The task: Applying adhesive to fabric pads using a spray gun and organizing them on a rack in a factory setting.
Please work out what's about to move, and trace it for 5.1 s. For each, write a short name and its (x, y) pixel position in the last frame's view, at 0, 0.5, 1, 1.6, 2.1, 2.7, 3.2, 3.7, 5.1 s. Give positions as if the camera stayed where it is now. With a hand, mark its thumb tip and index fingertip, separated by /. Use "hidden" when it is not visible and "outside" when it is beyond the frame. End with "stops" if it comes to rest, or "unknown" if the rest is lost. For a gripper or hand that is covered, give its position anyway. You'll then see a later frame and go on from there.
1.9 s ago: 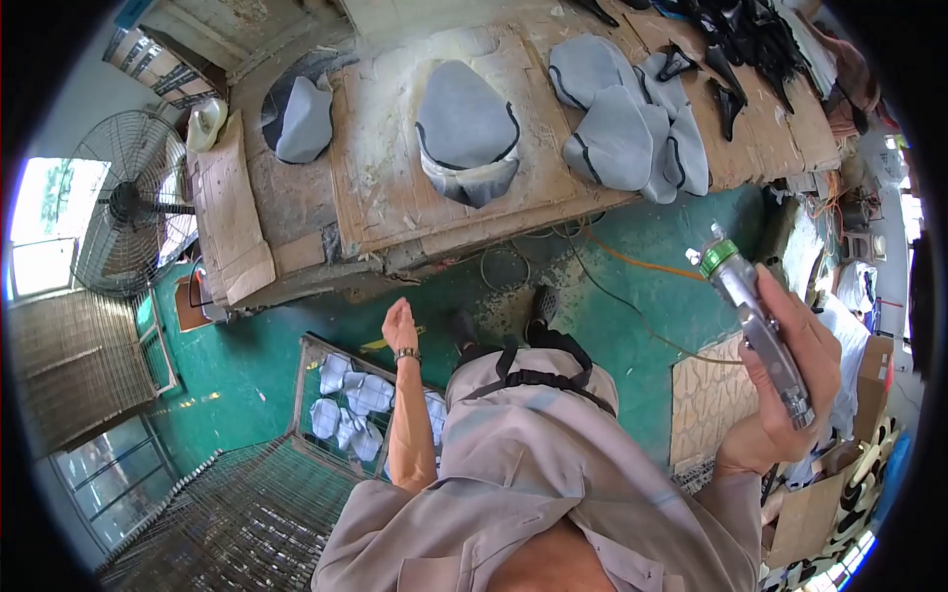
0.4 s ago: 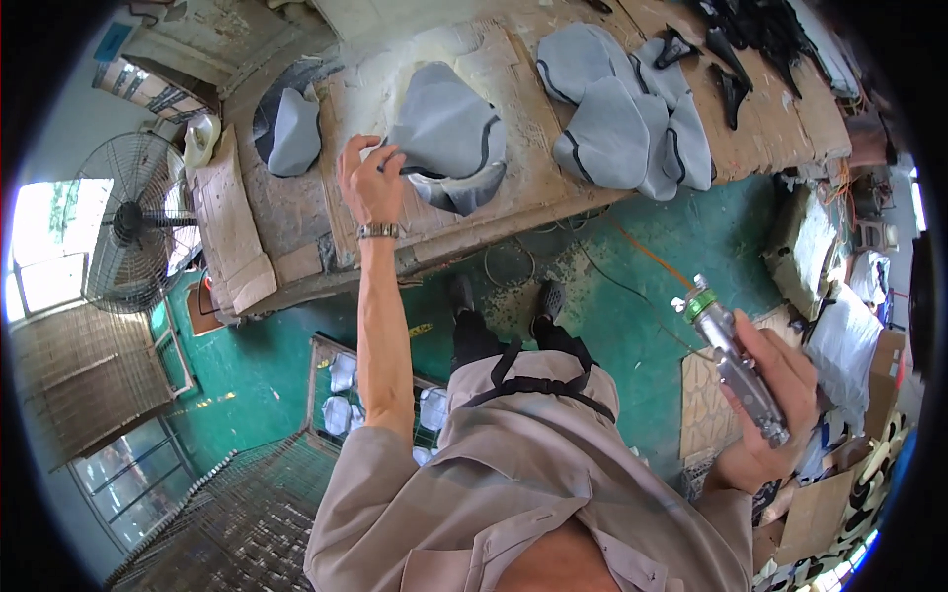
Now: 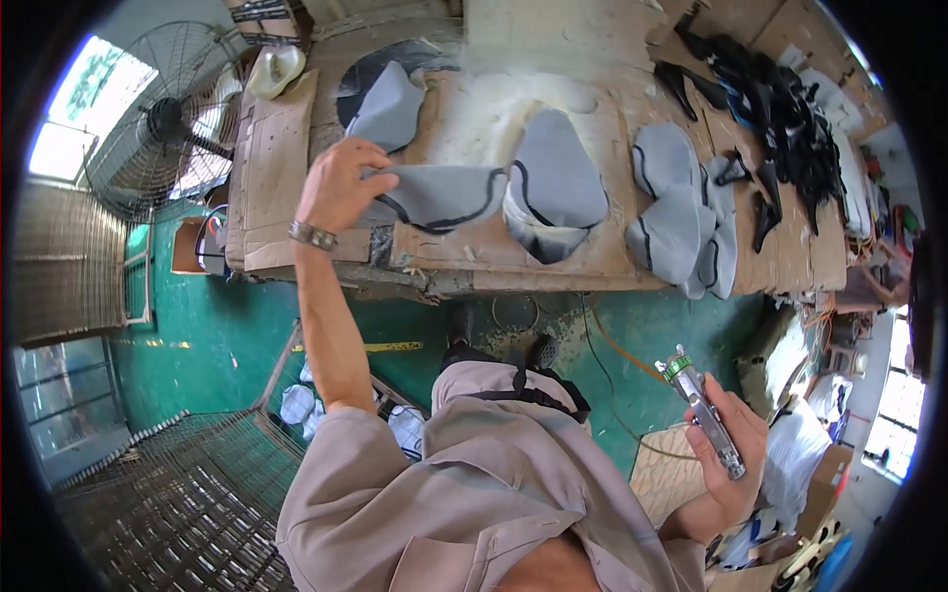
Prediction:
silver spray gun with green collar: (701, 410) (599, 352) (643, 357) (728, 449) (720, 452) (570, 524) (523, 576) (650, 540) (771, 415)
grey fabric pad with black trim: (441, 195) (312, 75) (335, 111) stops
left hand: (386, 181)/(386, 165) (279, 96)/(275, 87) (335, 210)/(325, 189) (405, 376)/(401, 367) (424, 380)/(424, 374) (416, 372)/(417, 367) (420, 379)/(422, 373) (447, 287)/(445, 277) (511, 192)/(515, 174)
right hand: (695, 430)/(711, 378) (596, 381)/(606, 318) (642, 388)/(653, 319) (733, 466)/(746, 417) (708, 477)/(740, 419) (564, 543)/(600, 486) (529, 579)/(553, 549) (653, 560)/(677, 513) (770, 429)/(779, 390)

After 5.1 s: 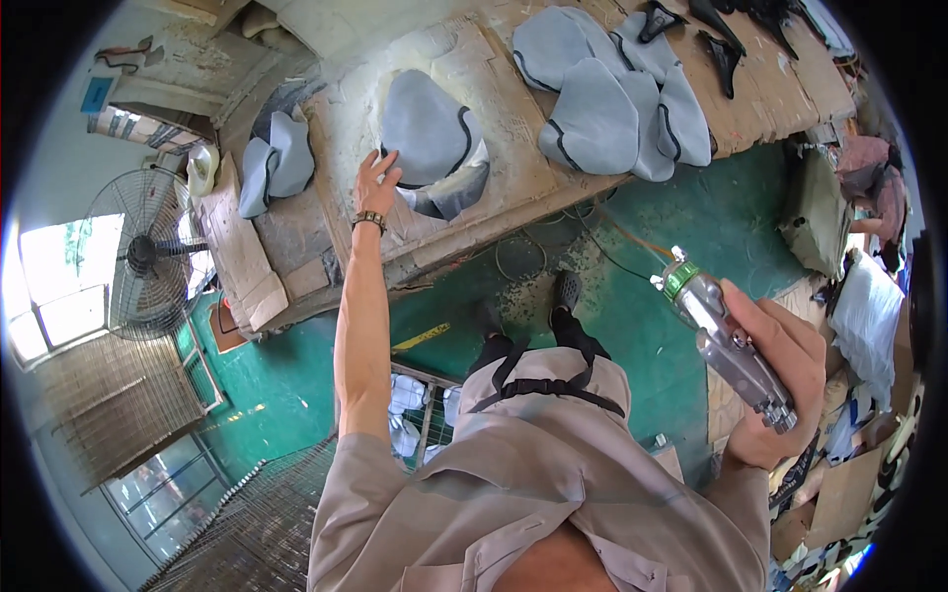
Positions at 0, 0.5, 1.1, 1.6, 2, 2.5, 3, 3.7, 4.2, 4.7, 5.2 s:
silver spray gun with green collar: (726, 340) (655, 339) (646, 381) (655, 446) (730, 401) (719, 389) (550, 374) (384, 328) (388, 321) (574, 375) (632, 388)
grey fabric pad with black trim: (427, 127) (420, 128) (420, 128) (420, 128) (422, 131) (414, 127) (294, 190) (202, 206) (230, 223) stops
left hand: (396, 170)/(392, 152) (373, 227)/(356, 213) (415, 322)/(408, 312) (364, 232)/(355, 222) (404, 180)/(392, 165) (388, 156)/(380, 148) (244, 209)/(240, 197) (202, 236)/(193, 227) (264, 257)/(262, 255) (406, 353)/(408, 354) (436, 363)/(437, 358)
right hand: (729, 365)/(733, 292) (658, 379)/(653, 290) (656, 410)/(658, 321) (670, 470)/(690, 384) (748, 413)/(750, 351) (724, 415)/(728, 353) (550, 408)/(554, 319) (389, 353)/(380, 289) (403, 353)/(378, 278) (582, 423)/(585, 319) (638, 424)/(641, 337)

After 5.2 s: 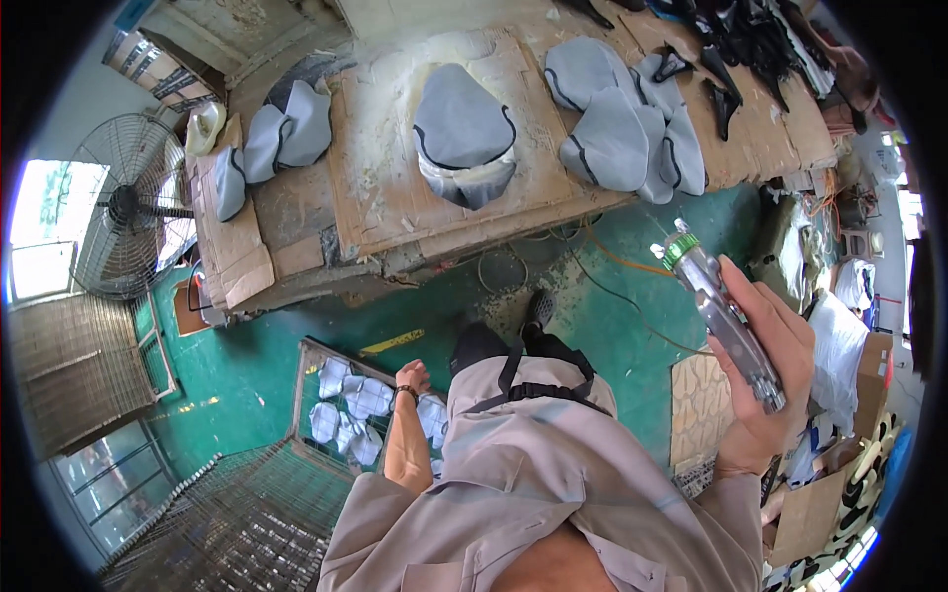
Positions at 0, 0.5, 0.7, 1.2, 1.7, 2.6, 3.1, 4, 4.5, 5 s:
silver spray gun with green collar: (720, 314) (500, 423) (419, 473) (514, 510) (711, 408) (772, 291) (744, 290) (737, 332) (772, 342) (749, 358)
grey fabric pad with black trim: (462, 118) (462, 118) (462, 118) (462, 118) (462, 118) (465, 118) (467, 114) (467, 114) (471, 113) (429, 87)
left hand: (420, 362)/(421, 358) (419, 343)/(419, 339) (421, 361)/(422, 356) (417, 357)/(419, 354) (404, 223)/(396, 211) (430, 165)/(424, 142) (399, 180)/(374, 169) (400, 236)/(392, 225) (436, 147)/(431, 135) (381, 95)/(371, 86)
right hand: (722, 347)/(727, 269) (532, 446)/(483, 349) (448, 481)/(388, 411) (519, 522)/(528, 465) (711, 431)/(722, 370) (778, 301)/(780, 251) (743, 299)/(751, 233) (746, 359)/(739, 297) (781, 365)/(773, 316) (751, 382)/(755, 314)

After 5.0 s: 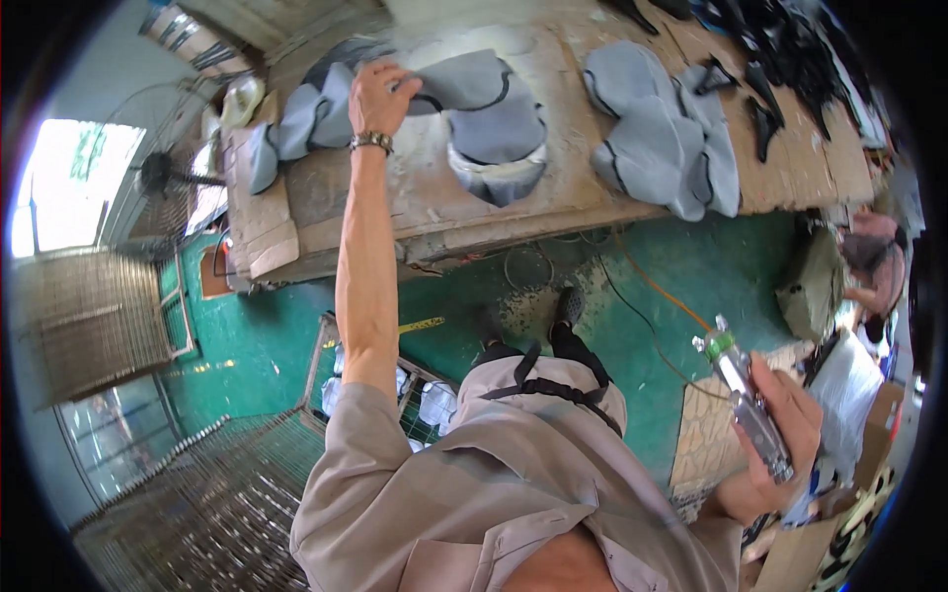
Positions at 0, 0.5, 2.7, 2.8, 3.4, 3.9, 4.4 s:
silver spray gun with green collar: (747, 403) (652, 385) (611, 346) (593, 350) (366, 459) (471, 524) (687, 445)
grey fabric pad with black trim: (459, 81) (279, 129) (277, 238) stops
left hand: (413, 85)/(403, 76) (242, 130)/(235, 123) (429, 351)/(433, 346) (429, 345)/(431, 339) (427, 357)/(430, 351) (431, 346)/(432, 341) (430, 192)/(422, 179)
right hand: (745, 427)/(760, 357) (654, 408)/(658, 339) (610, 382)/(620, 284) (596, 382)/(602, 285) (390, 478)/(336, 408) (469, 540)/(500, 478) (694, 457)/(720, 396)

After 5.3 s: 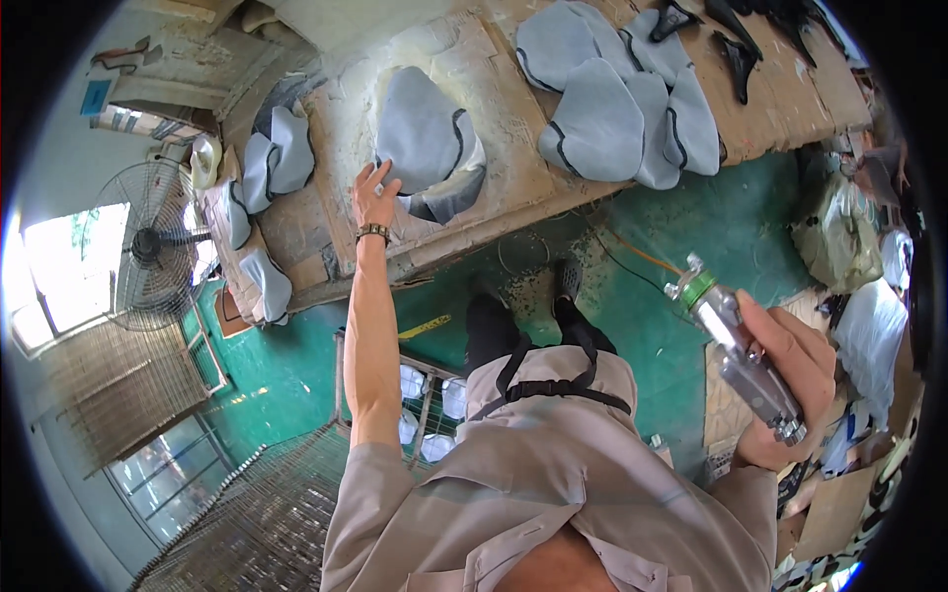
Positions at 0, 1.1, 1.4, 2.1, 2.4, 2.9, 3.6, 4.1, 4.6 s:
silver spray gun with green collar: (738, 349) (630, 353) (591, 352) (720, 375) (773, 357) (690, 429) (502, 423) (489, 473) (406, 448)
grey fabric pad with black trim: (418, 130) (420, 128) (420, 128) (420, 128) (419, 128) (410, 127) (303, 265) (300, 266) (303, 274)
left hand: (396, 183)/(386, 161) (374, 264)/(362, 254) (381, 255)/(368, 245) (385, 193)/(370, 177) (398, 180)/(387, 169) (366, 161)/(356, 154) (291, 297)/(280, 288) (292, 299)/(274, 286) (316, 315)/(297, 306)
right hand: (752, 372)/(745, 306) (622, 399)/(619, 301) (609, 370)/(580, 263) (728, 392)/(730, 318) (782, 382)/(784, 305) (696, 455)/(707, 387) (520, 445)/(498, 364) (498, 506)/(513, 432) (427, 489)/(385, 398)

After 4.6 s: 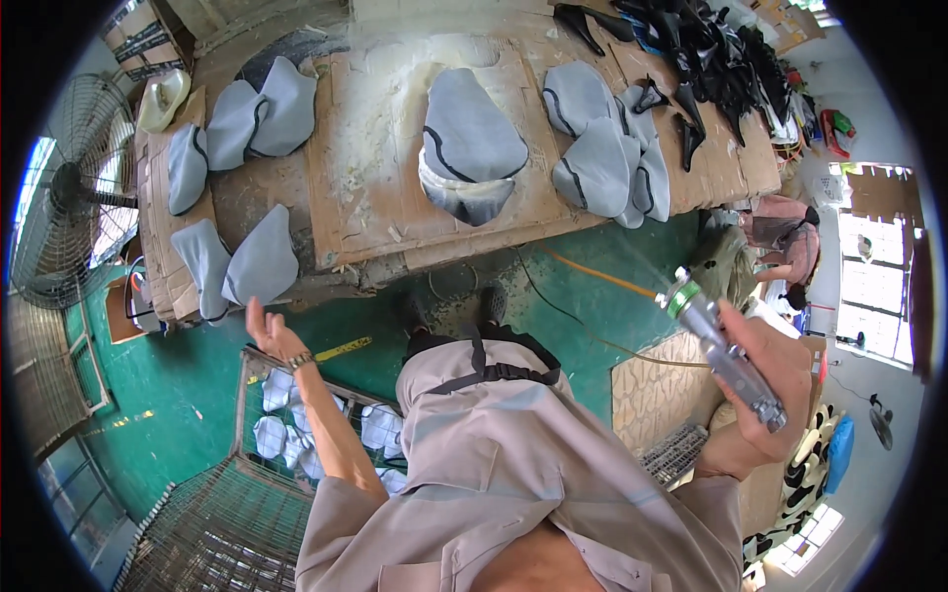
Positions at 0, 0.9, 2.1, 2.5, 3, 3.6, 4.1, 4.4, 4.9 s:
silver spray gun with green collar: (721, 352) (562, 498) (762, 319) (771, 305) (761, 349) (751, 332) (742, 298) (648, 243) (355, 107)
grey fabric pad with black trim: (472, 129) (472, 129) (465, 129) (470, 127) (481, 127) (481, 127) (466, 125) (329, 171) (255, 401)
left hand: (274, 317)/(251, 302) (362, 298)/(361, 279) (420, 171)/(414, 149) (422, 171)/(419, 149) (392, 221)/(373, 203) (438, 174)/(432, 153) (414, 131)/(405, 119) (276, 214)/(261, 200) (261, 440)/(245, 433)
right hand: (727, 382)/(736, 305) (580, 506)/(567, 444) (760, 332)/(768, 287) (781, 321)/(765, 287) (773, 361)/(766, 310) (762, 346)/(758, 304) (745, 314)/(744, 271) (648, 271)/(650, 216) (363, 135)/(368, 86)

